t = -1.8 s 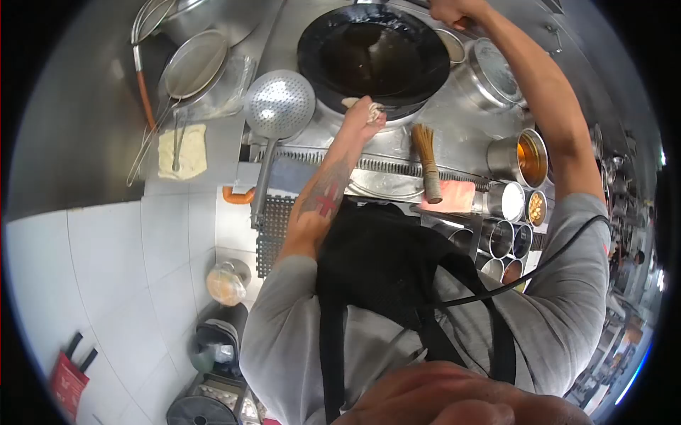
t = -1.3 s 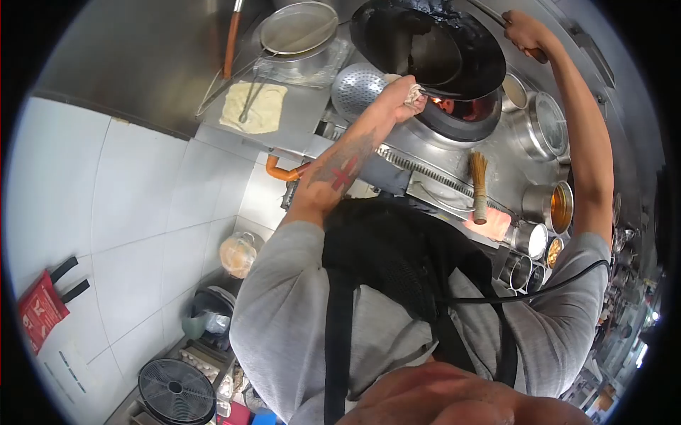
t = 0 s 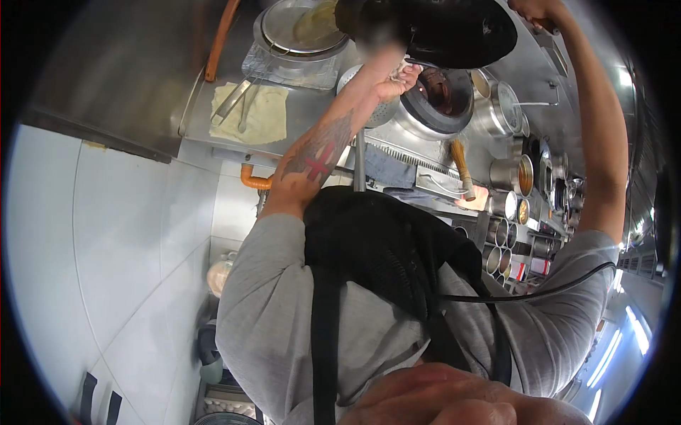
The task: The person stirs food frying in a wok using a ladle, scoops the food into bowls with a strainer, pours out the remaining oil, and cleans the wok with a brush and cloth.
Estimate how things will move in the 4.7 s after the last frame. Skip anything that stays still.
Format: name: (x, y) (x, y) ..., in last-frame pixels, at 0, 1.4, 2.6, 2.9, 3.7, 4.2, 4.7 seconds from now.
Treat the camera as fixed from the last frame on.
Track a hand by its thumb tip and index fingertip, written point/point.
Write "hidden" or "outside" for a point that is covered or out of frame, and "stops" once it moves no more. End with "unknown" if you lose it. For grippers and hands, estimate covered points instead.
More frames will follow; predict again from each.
black wok: (431, 23) (452, 35) (437, 78) stops
steel ladle with wooden handle: (538, 21) hidden (521, 147) (507, 160) (481, 188) stops
small off-white cloth: (402, 72) (444, 91) (450, 124) (426, 143) (402, 166) stops
left hand: (403, 49)/(413, 62) (451, 77)/(455, 87) (447, 114)/(450, 120) (430, 132)/(427, 140) (468, 131)/(458, 126) (467, 265)/(466, 265) (466, 257)/(466, 259)
right hand: (515, 14)/(516, 16) (538, 111)/(539, 105) (533, 172)/(525, 168) (500, 196)/(500, 193) (504, 252)/(503, 239) (538, 302)/(539, 296) (534, 316)/(533, 313)

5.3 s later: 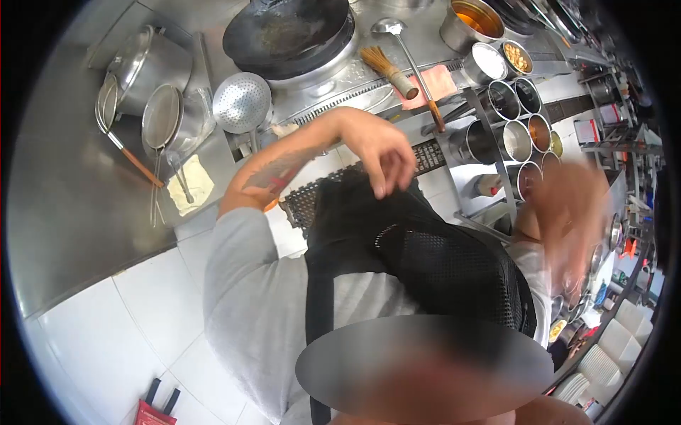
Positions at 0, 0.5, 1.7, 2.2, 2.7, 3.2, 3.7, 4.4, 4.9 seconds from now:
steel ladle with wooden handle: (413, 70) (420, 34) (498, 41) (541, 91) (550, 96) (478, 76) outside outside outside
small off-white cloth: (283, 130) hidden hidden hidden hidden hidden hidden (282, 128) (284, 146)
left hand: (384, 185)/(394, 180) (348, 57)/(343, 55) (343, 58)/(342, 56) (361, 59)/(358, 54) (361, 63)/(359, 58) (349, 60)/(347, 55) (326, 65)/(319, 59) (296, 125)/(279, 143) (285, 145)/(284, 142)
right hand: (493, 74)/(495, 63) (436, 66)/(436, 73) (536, 78)/(519, 72) (552, 127)/(543, 125) (551, 130)/(547, 128) (488, 116)/(480, 113) (453, 15)/(459, 14) outside outside

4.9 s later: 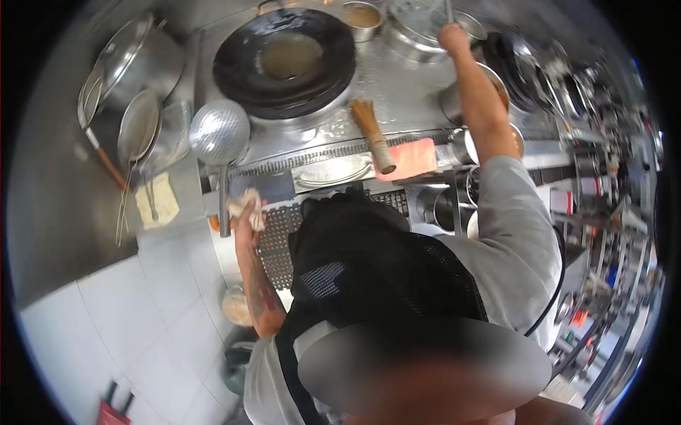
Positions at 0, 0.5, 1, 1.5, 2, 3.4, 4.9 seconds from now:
black wok: (284, 58) (284, 58) (284, 58) (284, 58) (285, 62) (261, 64) (287, 59)
steel ladle with wooden handle: (449, 13) (424, 48) (378, 93) (394, 124) (398, 144) (398, 144) (420, 135)
small off-white cloth: (249, 207) (248, 190) (261, 200) (267, 189) (288, 113) (198, 104) (279, 127)
bamboo wok brush: (373, 136) (373, 136) (373, 136) (373, 136) (324, 80) (323, 77) (379, 133)
left hand: (251, 201)/(252, 194) (252, 192)/(257, 181) (267, 202)/(272, 191) (271, 189)/(281, 176) (277, 96)/(286, 102) (217, 99)/(216, 106) (273, 112)/(283, 115)
right hand: (440, 31)/(442, 33) (451, 65)/(434, 61) (403, 148)/(405, 152) (390, 152)/(402, 142) (366, 93)/(355, 69) (323, 81)/(329, 83) (413, 190)/(414, 187)

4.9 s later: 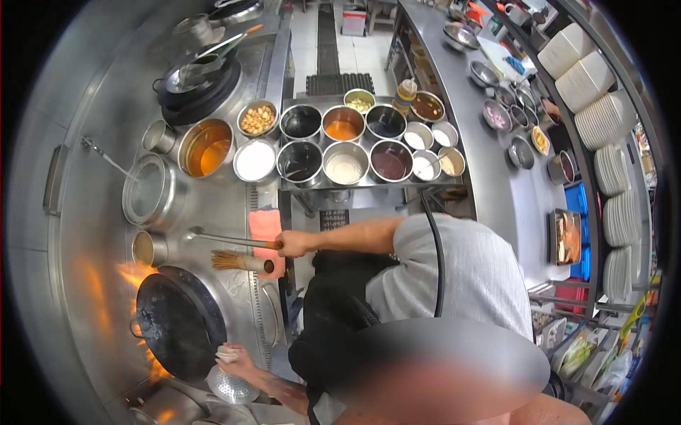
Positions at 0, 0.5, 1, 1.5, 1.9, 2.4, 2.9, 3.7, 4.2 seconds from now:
steel ladle with wooden handle: (236, 240) (146, 188) (147, 272) (190, 270) (257, 245) (264, 247) stops
small off-white cloth: (227, 354) (263, 378) (273, 367) (275, 369) (275, 369) hidden hidden hidden hidden
left hand: (215, 356)/(218, 348) (262, 375)/(258, 370) (269, 361)/(278, 370) (210, 326)/(205, 327) (306, 268)/(288, 269) (317, 246)/(310, 248) (358, 275)/(351, 276) (328, 265)/(326, 266) (369, 240)/(360, 246)
right hand: (285, 257)/(285, 250) (160, 208)/(165, 207) (153, 264)/(156, 269) (238, 272)/(230, 261) (297, 252)/(285, 236) (399, 276)/(405, 266) (409, 338)/(415, 332) (412, 291)/(415, 280) (419, 252)/(422, 244)

